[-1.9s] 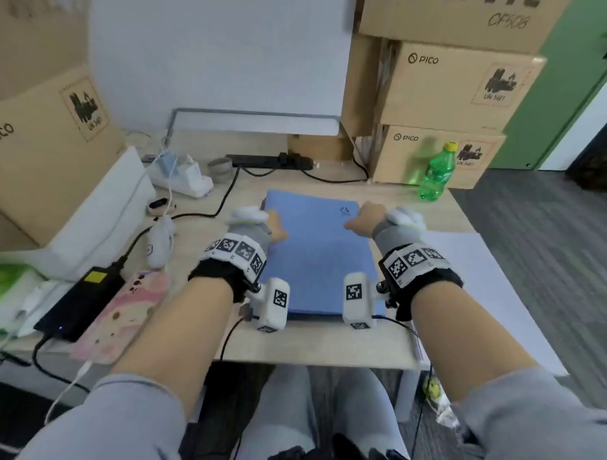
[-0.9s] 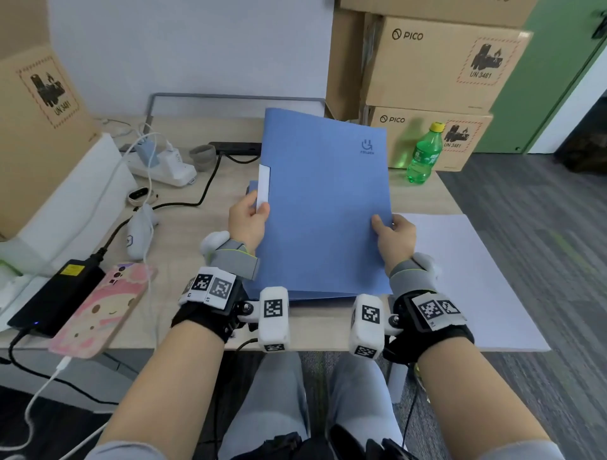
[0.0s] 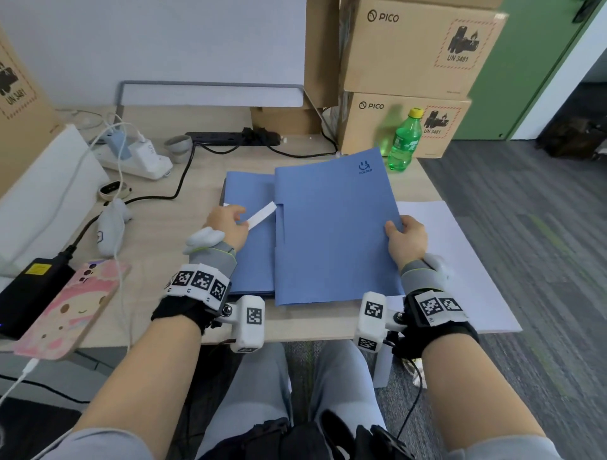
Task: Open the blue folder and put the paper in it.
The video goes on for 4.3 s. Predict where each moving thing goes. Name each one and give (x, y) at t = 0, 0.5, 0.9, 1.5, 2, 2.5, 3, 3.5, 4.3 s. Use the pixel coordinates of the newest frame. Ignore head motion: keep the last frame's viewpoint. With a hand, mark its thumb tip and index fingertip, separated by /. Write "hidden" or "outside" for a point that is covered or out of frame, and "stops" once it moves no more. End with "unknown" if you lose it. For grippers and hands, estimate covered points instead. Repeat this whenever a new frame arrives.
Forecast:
blue folder with white clip: (337, 232) (334, 240) (331, 240) (259, 237) (274, 233) (275, 234) (277, 240) (275, 232) (275, 232)
left hand: (244, 222)/(245, 211) (297, 251)/(291, 250) (314, 227)/(291, 246) (213, 182)/(230, 184) (137, 251)/(139, 238) (165, 254)/(167, 228) (271, 245)/(272, 228) (353, 260)/(358, 248) (403, 271)/(404, 258)
right hand: (389, 224)/(386, 228) (380, 248)/(392, 225) (349, 195)/(360, 175) (224, 168)/(231, 190) (218, 229)/(222, 218) (227, 241)/(232, 231) (298, 236)/(298, 226) (371, 264)/(386, 239) (469, 283)/(486, 276)

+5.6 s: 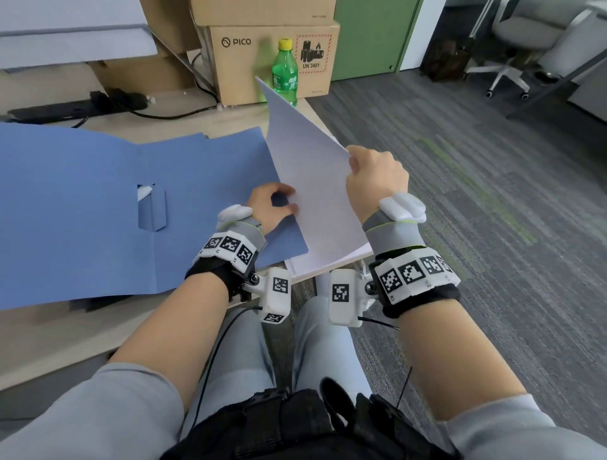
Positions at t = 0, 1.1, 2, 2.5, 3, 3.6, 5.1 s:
blue folder with white clip: (152, 211) (152, 211) (152, 211) (148, 213) (145, 210) (148, 215) (139, 227)
white paper sheet: (316, 175) (258, 115) (226, 196) (222, 199) (220, 202) stops
left hand: (294, 207)/(294, 192) (189, 154)/(198, 151) (161, 210)/(147, 193) (160, 211)/(151, 199) (161, 212)/(158, 208) (161, 216)/(157, 205) (65, 236)/(67, 213)
right hand: (369, 176)/(357, 173) (280, 167)/(291, 171) (252, 189)/(269, 192) (247, 194)/(264, 187) (243, 200)/(261, 192) (246, 193)/(264, 190) (180, 227)/(163, 215)

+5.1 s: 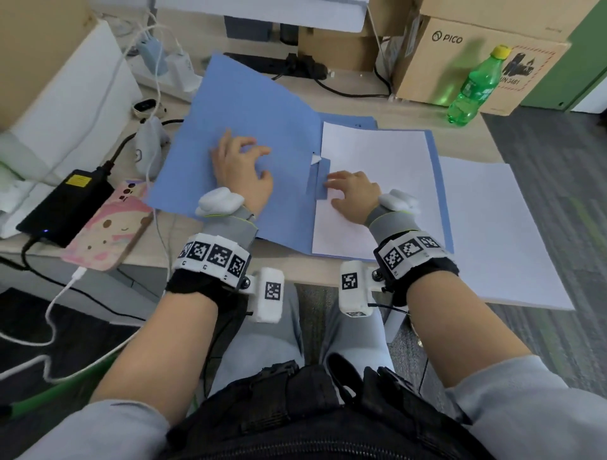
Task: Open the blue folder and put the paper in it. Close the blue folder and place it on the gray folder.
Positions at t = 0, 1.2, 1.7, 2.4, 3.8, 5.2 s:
blue folder with white clip: (313, 185) (378, 168) (386, 195) (388, 193) (386, 176) (352, 174)
blue folder with white clip: (351, 120) (351, 120) (351, 120) (351, 120) (351, 120) (274, 180)
left hand: (261, 170)/(267, 152) (371, 167)/(369, 148) (349, 223)/(352, 197) (344, 213)/(351, 206) (305, 142)/(315, 159) (284, 174)/(268, 156)
right hand: (337, 197)/(324, 181) (394, 190)/(381, 189) (480, 227)/(467, 223) (417, 187)/(426, 192) (412, 192)/(418, 181) (388, 180)/(393, 171)

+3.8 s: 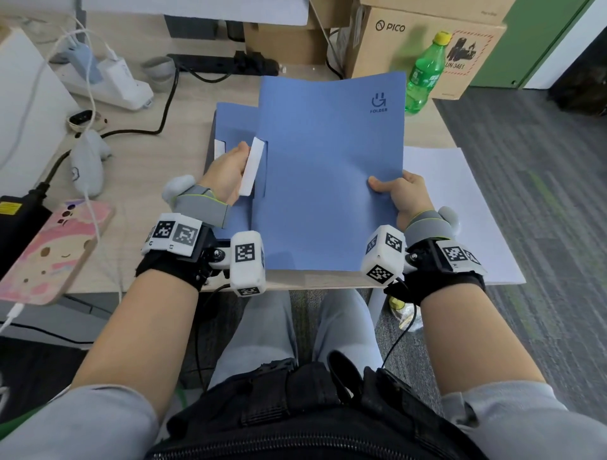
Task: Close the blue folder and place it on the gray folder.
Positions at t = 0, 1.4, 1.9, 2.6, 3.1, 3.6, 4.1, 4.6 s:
blue folder with white clip: (328, 175) (291, 177) (283, 159) (287, 180) (233, 185) stops
blue folder with white clip: (237, 133) (228, 183) (220, 154) (225, 11) (256, 59) (317, 129) (337, 176) (344, 186)
left hand: (250, 145)/(264, 161) (233, 180)/(217, 161) (218, 163)/(223, 153) (155, 31)/outside (194, 81)/(189, 64) (255, 146)/(258, 130) (232, 158)/(232, 148) (290, 188)/(288, 178)
right hand: (365, 185)/(369, 174) (341, 175)/(346, 165) (335, 168)/(344, 158) (339, 173)/(348, 163) (349, 121)/(337, 136) (393, 150)/(390, 168) (415, 177)/(409, 197) (399, 202)/(408, 187)

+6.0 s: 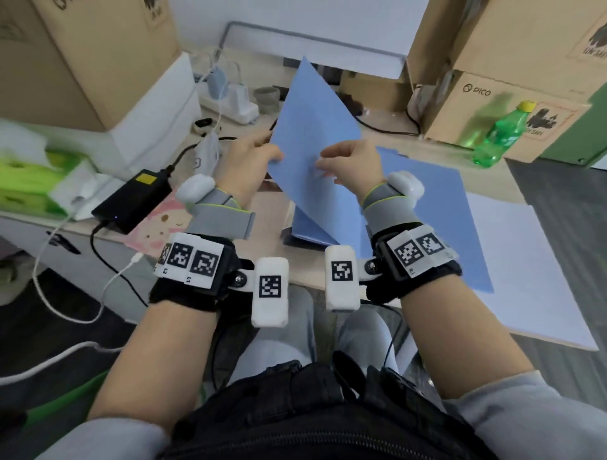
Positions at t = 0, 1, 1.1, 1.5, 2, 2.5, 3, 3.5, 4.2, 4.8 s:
blue folder with white clip: (360, 185) (365, 198) (363, 199) (353, 199) stops
white paper sheet: (526, 266) (526, 266) (526, 266) (526, 266) (526, 266) (520, 259) (518, 259) (518, 261) (526, 255) (545, 242)
left hand: (281, 155)/(292, 146) (284, 191)/(287, 174) (303, 195)/(303, 178) (394, 224)/(392, 206) (471, 262)/(474, 254) (477, 265)/(481, 252) stops
right hand: (317, 165)/(317, 157) (334, 197)/(337, 187) (345, 198)/(349, 189) (445, 223)/(445, 213) (555, 295)/(566, 298) (551, 297)/(564, 290) (551, 296)/(568, 291) (551, 296)/(569, 291) (555, 296)/(572, 282) (586, 262)/(575, 261)

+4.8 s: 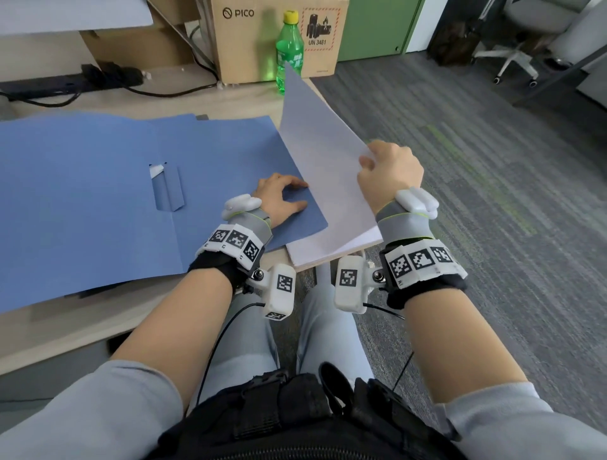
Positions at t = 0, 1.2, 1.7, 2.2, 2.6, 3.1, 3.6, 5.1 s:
blue folder with white clip: (169, 193) (169, 193) (169, 193) (169, 193) (164, 199) (164, 199) (165, 199) (156, 200)
white paper sheet: (327, 166) (248, 70) (241, 106) (238, 165) (226, 174) (226, 177) stops
left hand: (305, 205)/(306, 187) (189, 137)/(179, 130) (136, 129)/(153, 129) (179, 192)/(151, 174) (165, 190)/(152, 174) (171, 191)/(163, 180) (177, 194)/(166, 182) outside
right hand: (372, 164)/(366, 167) (288, 144)/(294, 134) (273, 131)/(288, 122) (267, 169)/(288, 160) (255, 175)/(276, 165) (255, 178)/(276, 170) (249, 180)/(275, 169) (173, 222)/(187, 205)

